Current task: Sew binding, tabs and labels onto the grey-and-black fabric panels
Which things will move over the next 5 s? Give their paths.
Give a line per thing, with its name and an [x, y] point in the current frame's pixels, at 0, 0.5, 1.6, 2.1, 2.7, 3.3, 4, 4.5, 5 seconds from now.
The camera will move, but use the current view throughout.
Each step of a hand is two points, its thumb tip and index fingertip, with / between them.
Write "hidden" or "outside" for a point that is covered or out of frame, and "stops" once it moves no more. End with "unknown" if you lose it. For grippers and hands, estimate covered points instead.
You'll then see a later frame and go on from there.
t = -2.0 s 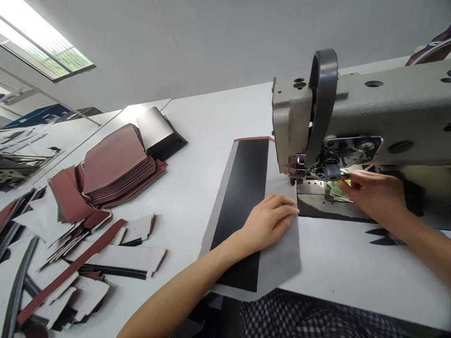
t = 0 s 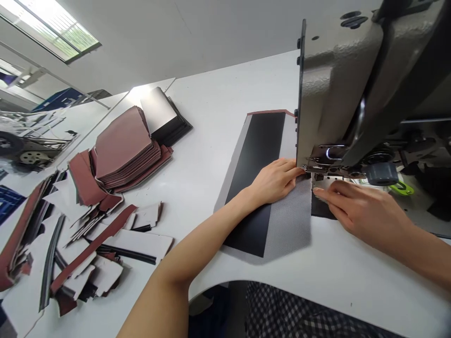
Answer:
grey-and-black fabric panel: [266, 184] [262, 185] [262, 182] [265, 184] [265, 184] [266, 183] [268, 170] [269, 167] [269, 171]
white printed label: [302, 177] [298, 167] [299, 166] [296, 166] [296, 166] [296, 165] [295, 152] stops
small black fabric tab: hidden hidden [325, 220] [313, 182] [316, 188] [311, 184] hidden hidden hidden
left hand: [293, 176]/[304, 174] [295, 212]/[305, 204] [313, 222]/[319, 225] [295, 186]/[305, 186] [304, 204]/[310, 189] [305, 205]/[309, 189] [305, 184]/[305, 177] [304, 179]/[306, 173] [228, 197]/[231, 178]
right hand: [335, 199]/[318, 193] [368, 192]/[349, 177] [338, 226]/[326, 205] [317, 189]/[315, 186] [354, 184]/[359, 178] [320, 205]/[310, 189] [340, 198]/[324, 195] [358, 191]/[349, 182] unknown

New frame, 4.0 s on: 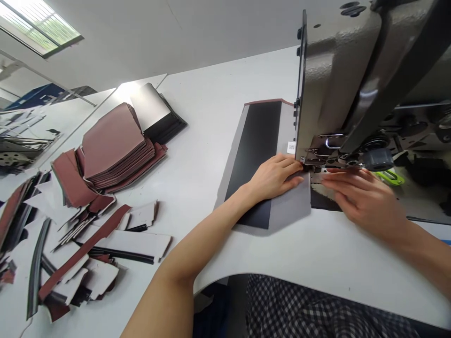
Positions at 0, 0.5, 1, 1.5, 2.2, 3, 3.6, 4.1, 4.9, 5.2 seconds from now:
grey-and-black fabric panel: [266, 165] [267, 162] [267, 166] [258, 169] [260, 169] [263, 162] [262, 158] [264, 149] [262, 144] [251, 193]
white printed label: [292, 147] [292, 144] [291, 147] [286, 149] [287, 150] [292, 146] [292, 144] [292, 133] [291, 124] [255, 151]
left hand: [302, 178]/[302, 171] [301, 173]/[303, 167] [226, 194]/[229, 175] [225, 191]/[240, 189] [264, 229]/[267, 220] [271, 218]/[277, 217] [283, 211]/[300, 206] [287, 195]/[302, 188] [289, 181]/[302, 177] [304, 200]/[307, 185]
right hand: [336, 190]/[321, 187] [353, 182]/[344, 175] unknown

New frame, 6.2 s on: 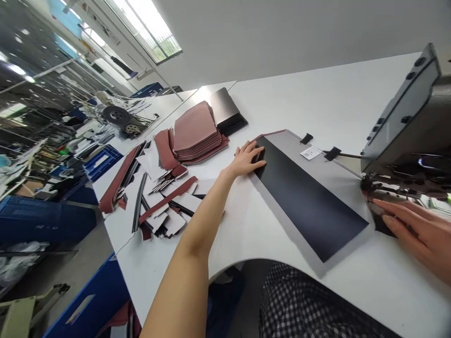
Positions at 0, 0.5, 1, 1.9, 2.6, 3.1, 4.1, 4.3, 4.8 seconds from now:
grey-and-black fabric panel: [311, 192] [300, 185] [299, 189] [301, 187] [298, 185] [296, 183] [295, 181] [294, 181] [296, 178]
left hand: [268, 162]/[266, 150] [346, 231]/[348, 224] [345, 228]/[355, 231] [350, 232]/[351, 230] [352, 245]/[358, 232] [353, 246]/[356, 234] [352, 242]/[354, 235] [351, 241]/[354, 234] [351, 233]/[354, 227]

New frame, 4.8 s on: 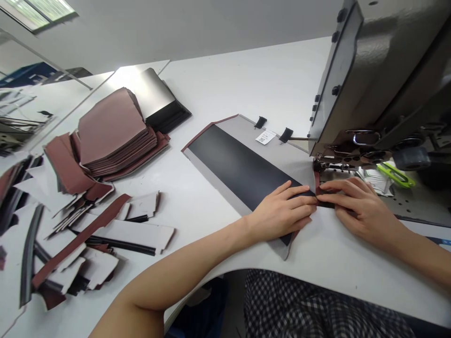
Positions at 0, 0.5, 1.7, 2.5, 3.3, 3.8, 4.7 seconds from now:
grey-and-black fabric panel: [252, 173] [253, 153] [243, 180] [246, 177] [246, 179] [245, 162] [249, 137]
white printed label: [266, 137] [265, 122] [238, 149] [240, 144] [241, 143] [243, 132] [248, 113]
small black fabric tab: [286, 135] [284, 117] [255, 136] [257, 132] [256, 131] [260, 121] [264, 102]
left hand: [310, 220]/[313, 211] [309, 188]/[312, 181] [307, 190]/[317, 180] [312, 212]/[324, 218] [285, 207]/[297, 201] [301, 195]/[310, 191] [301, 163]/[307, 161]
right hand: [339, 203]/[318, 200] [334, 189]/[315, 181] [326, 201]/[320, 190] [344, 212]/[324, 206] [341, 217]/[320, 215] [336, 201]/[315, 196] [333, 193]/[316, 183]

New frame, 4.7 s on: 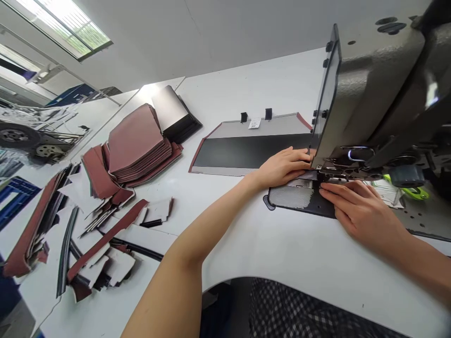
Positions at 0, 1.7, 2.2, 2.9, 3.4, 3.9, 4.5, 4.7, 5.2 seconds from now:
grey-and-black fabric panel: [254, 148] [277, 259] [248, 286] [248, 286] [248, 286] [251, 267] [260, 252] [260, 247] [256, 253]
white printed label: [254, 123] hidden [231, 230] hidden hidden hidden hidden hidden hidden
small black fabric tab: [268, 114] [224, 209] [223, 210] [223, 210] [223, 210] [203, 227] [206, 225] stops
light grey strip with black zipper: [141, 243] [141, 243] [147, 253] [247, 302] [295, 273] [284, 260] [292, 252] [292, 249] [291, 254]
left hand: [305, 172]/[312, 170] [310, 194]/[319, 182] [127, 252]/[130, 245] outside [305, 182]/[314, 177] [287, 205]/[307, 202] [295, 206]/[308, 193] stops

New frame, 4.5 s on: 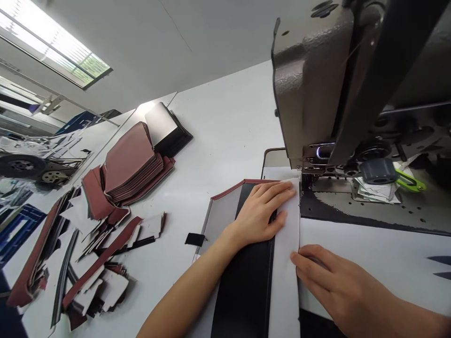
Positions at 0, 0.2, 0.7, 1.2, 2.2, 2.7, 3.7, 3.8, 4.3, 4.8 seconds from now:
grey-and-black fabric panel: [243, 268] [244, 262] [244, 267] [247, 270] [251, 260] [249, 264] [241, 282] [241, 285] [239, 289] [245, 281]
small black fabric tab: [195, 239] [195, 239] [196, 238] [202, 232] [206, 227] [207, 224] [206, 228] [206, 228] [205, 229] [207, 225]
light grey strip with black zipper: [283, 263] [284, 259] [284, 264] [289, 264] [292, 260] [291, 254] [296, 261] [296, 262] [295, 264] [296, 266]
left hand: [285, 211]/[298, 196] [283, 210]/[298, 192] [284, 209]/[299, 194] [291, 203]/[304, 191] [290, 197]/[304, 183] [291, 196]/[304, 181] [293, 199]/[307, 185] [293, 200]/[307, 186] [293, 202]/[307, 187] [295, 196]/[306, 189]
right hand: [314, 276]/[293, 273] [313, 275]/[292, 270] [301, 284]/[297, 280] [310, 267]/[307, 270] [317, 261]/[307, 258] [317, 256]/[305, 252] [348, 178]/[346, 188] [348, 178]/[345, 188] [347, 205]/[342, 207] [339, 240]/[320, 242]

